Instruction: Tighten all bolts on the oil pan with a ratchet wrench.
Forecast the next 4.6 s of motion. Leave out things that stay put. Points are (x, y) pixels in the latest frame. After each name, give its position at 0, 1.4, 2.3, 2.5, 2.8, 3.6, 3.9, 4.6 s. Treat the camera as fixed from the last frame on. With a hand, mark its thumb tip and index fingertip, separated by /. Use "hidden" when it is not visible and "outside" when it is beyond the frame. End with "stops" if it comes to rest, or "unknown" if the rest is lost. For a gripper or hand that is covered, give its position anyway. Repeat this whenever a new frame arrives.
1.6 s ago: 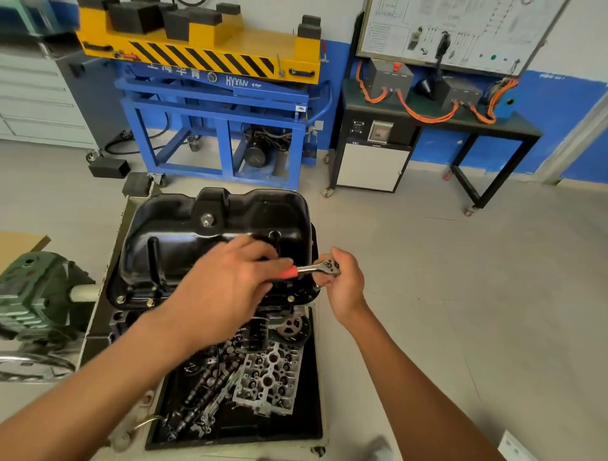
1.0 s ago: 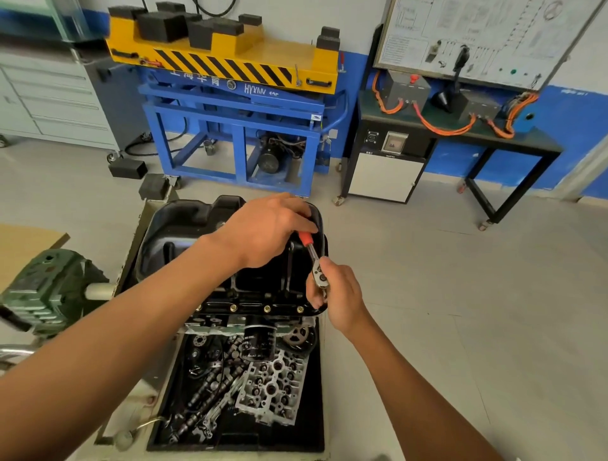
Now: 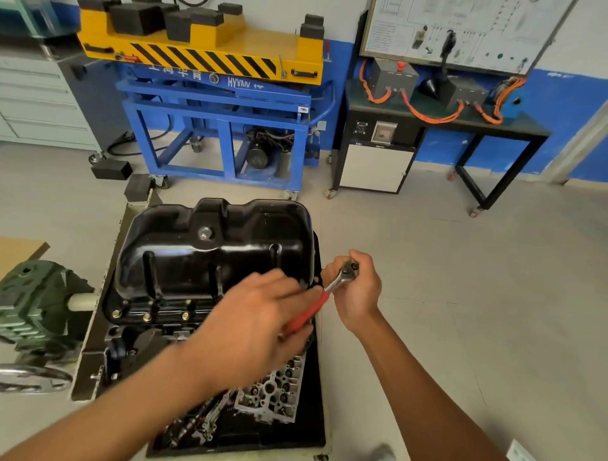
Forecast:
ratchet wrench with red handle: (325, 295) (317, 311) (317, 245) (319, 247) (298, 269) (307, 277) (304, 251) (293, 290)
left hand: (312, 333)/(322, 294) (322, 360)/(311, 326) (303, 220)/(325, 207) (303, 232)/(312, 226) (280, 285)/(282, 260) (266, 296)/(287, 247) (276, 228)/(293, 205) (278, 314)/(265, 301)
right hand: (346, 250)/(340, 276) (332, 256)/(335, 287) (326, 258)/(331, 285) (330, 257)/(341, 284) (331, 255)/(338, 283) (340, 259)/(344, 283) (327, 260)/(334, 287) (326, 256)/(322, 281)

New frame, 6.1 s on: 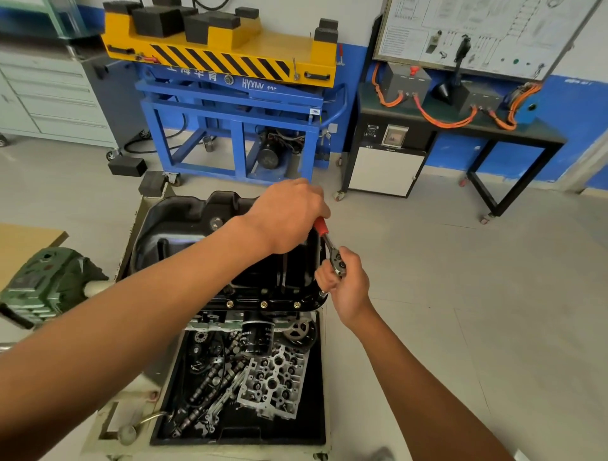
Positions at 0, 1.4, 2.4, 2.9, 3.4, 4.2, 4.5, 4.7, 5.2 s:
ratchet wrench with red handle: (327, 240) (307, 251) (298, 254) (320, 308) (301, 258) (301, 251) (316, 298) (322, 301) (308, 257)
left hand: (305, 214)/(325, 217) (281, 231)/(305, 234) (278, 258)/(286, 239) (324, 373)/(312, 315) (274, 250)/(303, 240) (289, 254)/(291, 242) (313, 362)/(296, 332) (320, 374)/(301, 340) (298, 254)/(299, 252)
right hand: (335, 250)/(338, 272) (330, 255)/(337, 280) (331, 249)/(331, 276) (333, 253)/(332, 285) (329, 251)/(336, 281) (332, 242)/(335, 274) (331, 245)/(332, 276) (333, 246)/(334, 279) (338, 251)/(342, 280)

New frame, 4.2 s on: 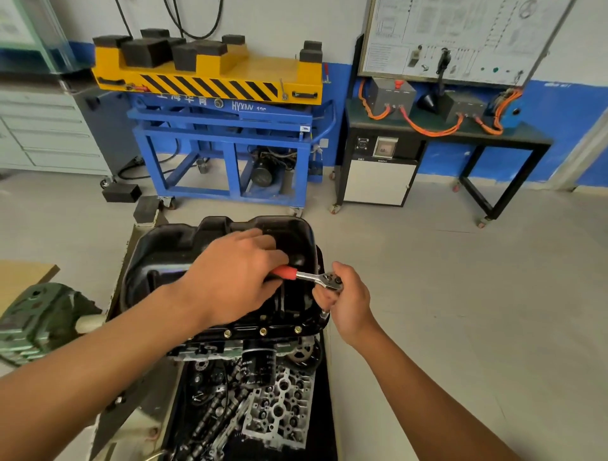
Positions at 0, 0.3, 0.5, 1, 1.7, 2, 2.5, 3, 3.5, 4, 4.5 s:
ratchet wrench with red handle: (299, 275) (318, 324) (324, 327) (306, 281) (315, 263) (300, 306) (315, 321) (302, 265) (298, 297) (311, 313) (297, 264)
left hand: (286, 279)/(288, 265) (318, 398)/(298, 364) (327, 411)/(304, 373) (295, 279)/(297, 276) (293, 248)/(302, 244) (288, 339)/(270, 327) (309, 373)/(295, 345) (264, 235)/(280, 231) (284, 324)/(269, 307) (303, 368)/(280, 340) (267, 248)/(282, 251)
right hand: (331, 263)/(336, 296) (329, 266)/(333, 299) (332, 267)/(335, 302) (337, 272)/(344, 303) (329, 267)/(338, 300) (326, 267)/(328, 295) (335, 263)/(336, 301) (324, 263)/(330, 304) (326, 266)/(333, 293) (331, 260)/(320, 292) (322, 263)/(300, 270)

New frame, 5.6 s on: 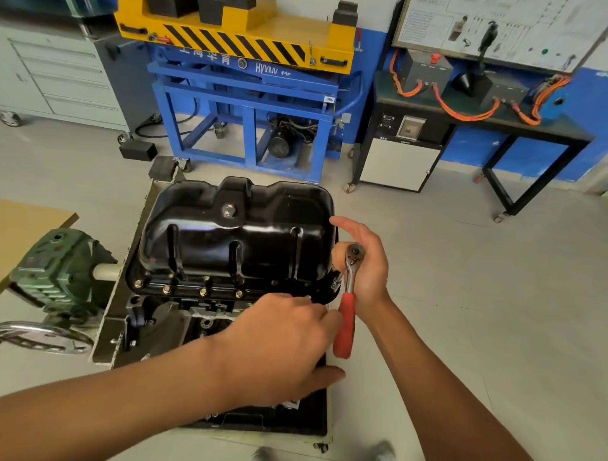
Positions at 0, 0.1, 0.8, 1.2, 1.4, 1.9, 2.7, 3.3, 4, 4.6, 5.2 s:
ratchet wrench with red handle: (349, 297) (346, 297) (321, 231) (351, 221) (374, 239) (367, 240) (324, 283) (357, 301) (350, 223) (383, 244) (316, 268)
left hand: (356, 369)/(335, 331) (362, 370)/(328, 334) (293, 209)/(314, 196) (338, 186)/(360, 187) (385, 218)/(408, 222) (389, 222)/(410, 210) (318, 326)/(302, 307) (384, 343)/(338, 338) (336, 193)/(349, 189) (374, 236)/(421, 230) (308, 292)/(290, 273)
right hand: (354, 226)/(326, 220) (352, 225)/(326, 221) (344, 230)/(316, 235) (323, 233)/(337, 271) (300, 260)/(327, 275) (304, 269)/(315, 275) (317, 251)/(336, 272) (317, 254)/(341, 270) (322, 264)/(346, 276) (321, 265)/(342, 275) (320, 264)/(330, 276)

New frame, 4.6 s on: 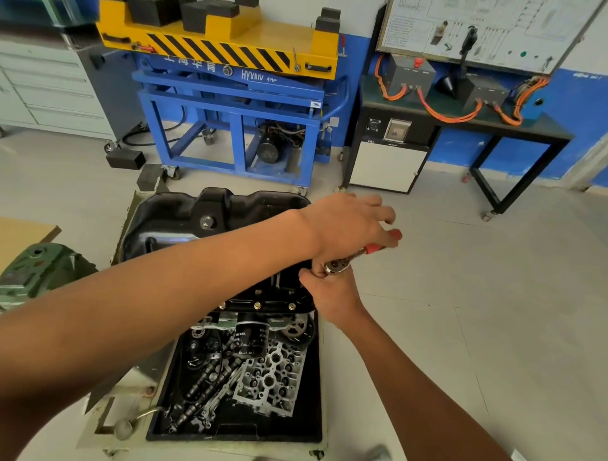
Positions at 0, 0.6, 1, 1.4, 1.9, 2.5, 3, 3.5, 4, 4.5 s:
ratchet wrench with red handle: (364, 251) (297, 277) (344, 310) (309, 300) (299, 247) (338, 240) (350, 237) (358, 242) (342, 227) (340, 255)
left hand: (355, 243)/(401, 236) (288, 302)/(269, 283) (371, 360)/(326, 334) (296, 343)/(278, 320) (265, 217)/(282, 211) (362, 259)/(350, 214) (351, 256)/(369, 207) (357, 258)/(366, 227) (336, 218)/(349, 248) (316, 247)/(329, 260)
right hand: (305, 273)/(323, 283) (302, 273)/(312, 285) (305, 303)/(323, 298) (305, 281)/(324, 289) (306, 288)/(319, 293) (334, 300)/(323, 281) (351, 256)/(354, 206) (358, 250)/(362, 229) (337, 223)/(357, 217) (332, 255)/(357, 258)

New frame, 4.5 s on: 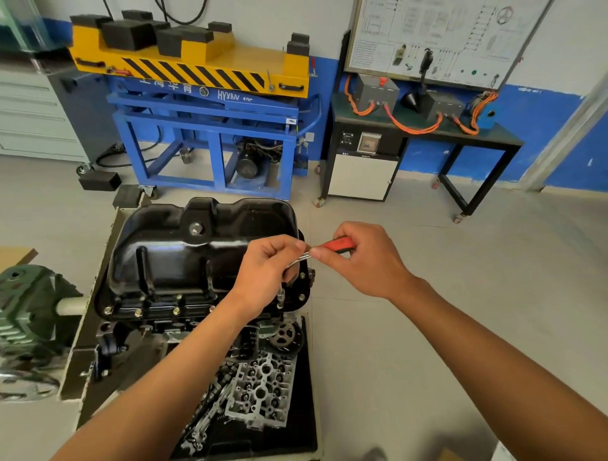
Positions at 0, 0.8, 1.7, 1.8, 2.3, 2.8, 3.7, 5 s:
ratchet wrench with red handle: (320, 249) (315, 302) (305, 246) (315, 254) (315, 301) (317, 247) (317, 312) (323, 273)
left hand: (298, 244)/(311, 255) (298, 257)/(306, 269) (299, 246)/(317, 243) (290, 238)/(308, 239) (299, 245)/(313, 246) (296, 246)/(316, 235) (308, 249)/(323, 248) (288, 236)/(304, 244)
right hand: (313, 249)/(336, 251) (311, 327)/(341, 323) (310, 240)/(314, 238) (317, 256)/(337, 255) (299, 316)/(341, 308) (320, 235)/(329, 238) (300, 318)/(340, 305) (311, 272)/(347, 271)

